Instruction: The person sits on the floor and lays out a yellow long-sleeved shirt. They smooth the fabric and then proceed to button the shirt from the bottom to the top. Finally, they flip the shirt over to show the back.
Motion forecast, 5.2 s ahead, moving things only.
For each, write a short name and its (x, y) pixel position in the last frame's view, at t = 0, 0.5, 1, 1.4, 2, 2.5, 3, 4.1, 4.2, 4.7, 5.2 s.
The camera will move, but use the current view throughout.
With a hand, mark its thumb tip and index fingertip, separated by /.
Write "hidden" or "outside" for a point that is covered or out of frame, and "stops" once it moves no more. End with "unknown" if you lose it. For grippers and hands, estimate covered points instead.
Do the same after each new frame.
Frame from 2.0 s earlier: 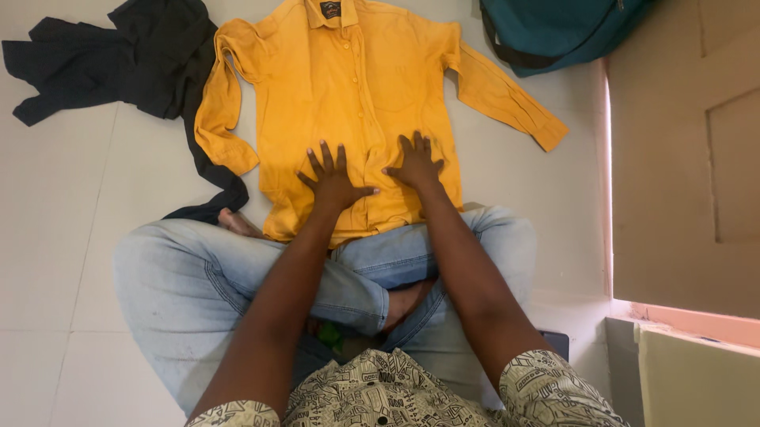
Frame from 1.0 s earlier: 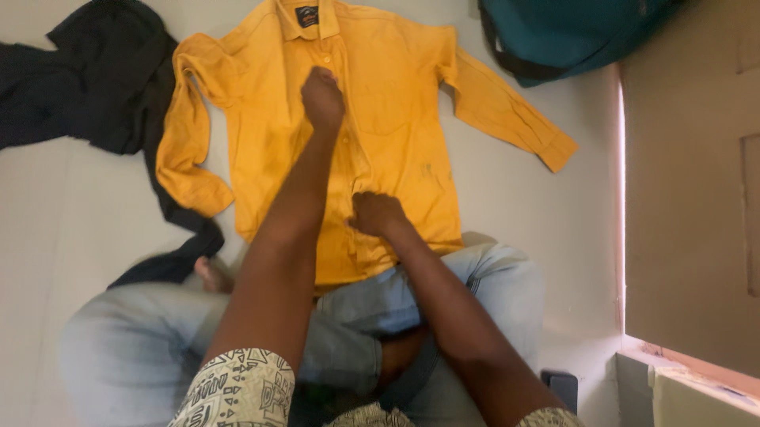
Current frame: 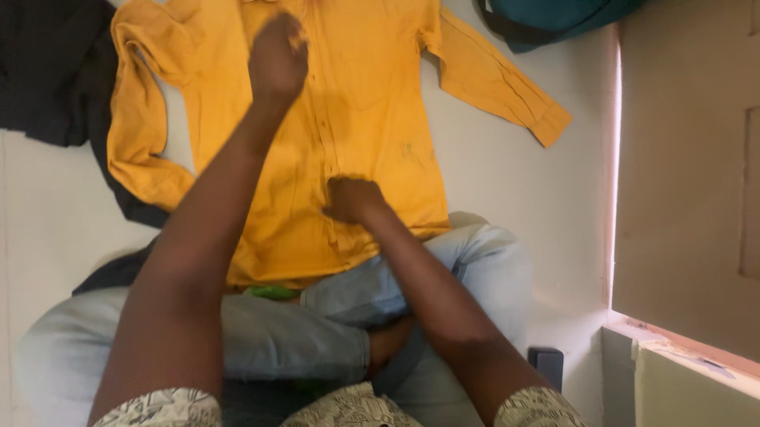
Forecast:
yellow long-sleeved shirt: (321, 125) (318, 147) (315, 155) (320, 146) (321, 144) stops
left hand: (301, 47)/(294, 34) (340, 233)/(282, 184) (221, 169)/(180, 164) (312, 185)/(308, 180) (336, 197)/(332, 193) (340, 195)/(340, 196) (337, 187)/(334, 186) (335, 183)/(327, 178) stops
right hand: (325, 209)/(336, 191) (360, 213)/(389, 155) (360, 186)/(367, 180) (340, 195)/(350, 182) (348, 184)/(351, 173) (358, 185)/(353, 179) (347, 179)/(346, 184) (347, 184)/(343, 180) (347, 183)/(341, 181) (357, 177)/(353, 168) (357, 183)/(360, 171)

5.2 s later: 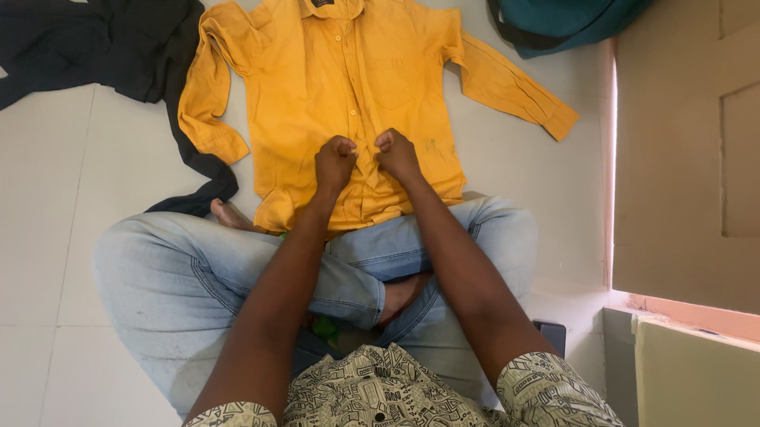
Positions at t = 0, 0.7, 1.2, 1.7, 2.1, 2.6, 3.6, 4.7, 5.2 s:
left hand: (356, 154)/(352, 147) (355, 153)/(353, 147) (357, 150)/(353, 147) (358, 151)/(355, 148) (359, 152)/(356, 149) (357, 153)/(356, 150) (357, 147)/(356, 150) (352, 148)/(346, 141) (368, 166)/(324, 126)
right hand: (375, 156)/(379, 144) (368, 152)/(375, 144) (369, 147)/(377, 139) (368, 146)/(376, 138) (367, 147)/(375, 139) (368, 146)/(374, 141) (362, 151)/(369, 144) (364, 156)/(366, 148) (379, 158)/(402, 116)

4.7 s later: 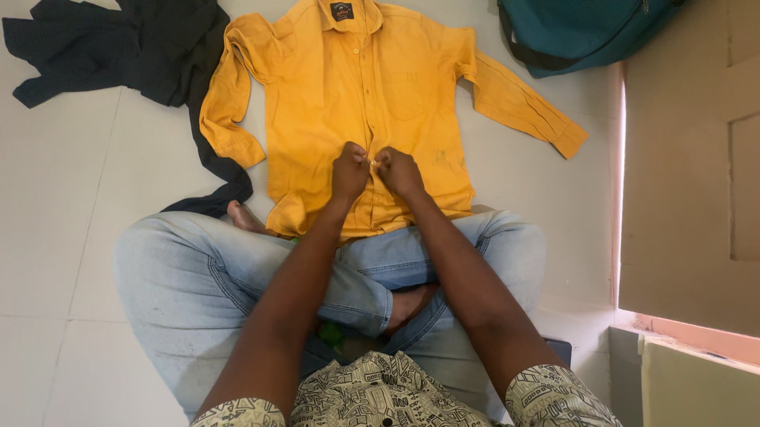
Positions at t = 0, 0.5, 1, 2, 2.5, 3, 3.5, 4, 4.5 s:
yellow long-sleeved shirt: (363, 121) (368, 125) (363, 132) stops
left hand: (366, 159)/(362, 152) (382, 177)/(341, 137) (378, 201)/(335, 160) (295, 107)/(278, 82) (365, 155)/(328, 121) (383, 201)/(341, 161) (359, 164)/(358, 160) (369, 165)/(368, 161) (368, 167)/(366, 165)
right hand: (378, 167)/(380, 160) (392, 170)/(416, 130) (394, 185)/(417, 147) (411, 125)/(412, 128) (395, 147)/(416, 126) (395, 166)/(416, 142) (374, 173)/(380, 159) (380, 162)/(387, 155) (381, 163)/(378, 161)

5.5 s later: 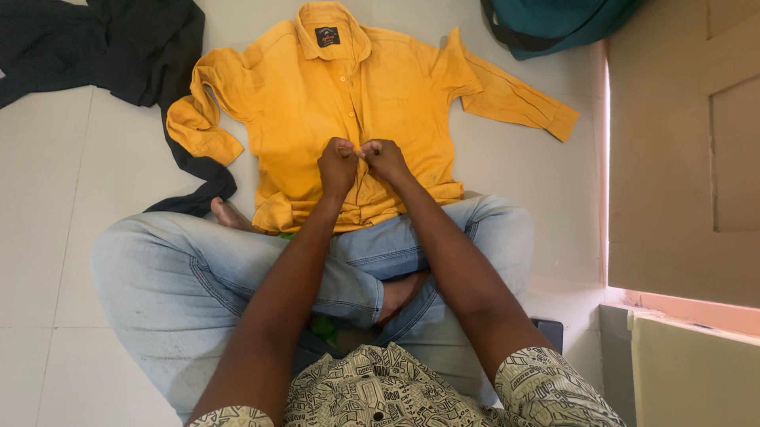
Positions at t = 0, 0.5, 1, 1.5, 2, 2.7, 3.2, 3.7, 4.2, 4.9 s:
left hand: (354, 152)/(348, 148) (352, 149)/(351, 146) (338, 150)/(341, 146) (353, 150)/(350, 144) stops
right hand: (359, 153)/(361, 154) (364, 152)/(369, 144) (370, 153)/(375, 149) (365, 148)/(370, 139) (362, 147)/(371, 138) (363, 146)/(369, 139) (365, 145)/(367, 141) (361, 150)/(366, 142) (359, 153)/(364, 145) (359, 153)/(359, 146)

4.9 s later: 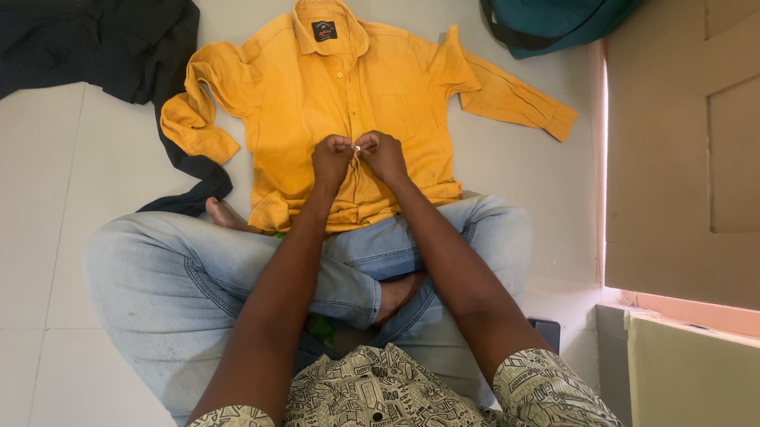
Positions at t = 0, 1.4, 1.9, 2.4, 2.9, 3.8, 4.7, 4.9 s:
yellow long-sleeved shirt: (347, 125) (348, 142) stops
left hand: (351, 147)/(348, 144) (365, 183)/(317, 145) (370, 187)/(323, 139) (344, 151)/(346, 144) (351, 151)/(349, 148) (349, 145)/(345, 144) stops
right hand: (358, 151)/(359, 145) (379, 158)/(395, 127) (377, 167)/(400, 127) (351, 157)/(359, 140) (363, 144)/(368, 137) (354, 145)/(354, 146) (357, 143)/(355, 142) (362, 142)/(357, 143)

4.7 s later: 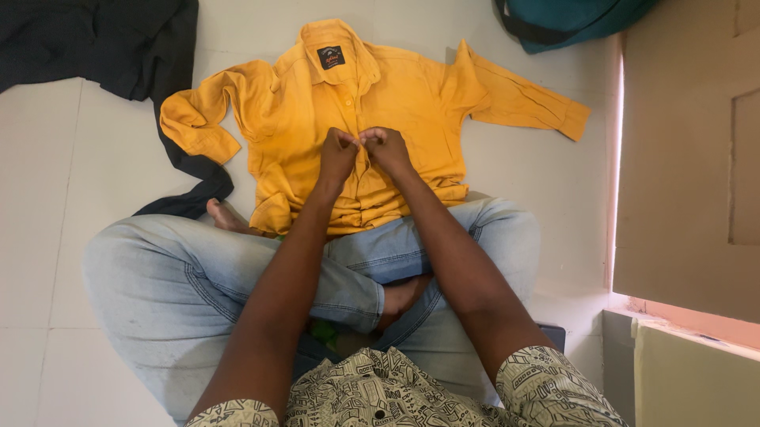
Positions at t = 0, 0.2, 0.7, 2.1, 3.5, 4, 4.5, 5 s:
right hand: (364, 141)/(361, 140) (369, 140)/(363, 140) (370, 142)/(362, 141) (368, 138)/(371, 132) (364, 139)/(370, 132) (361, 139)/(368, 134) (363, 142)/(362, 137) (355, 157)/(366, 157)

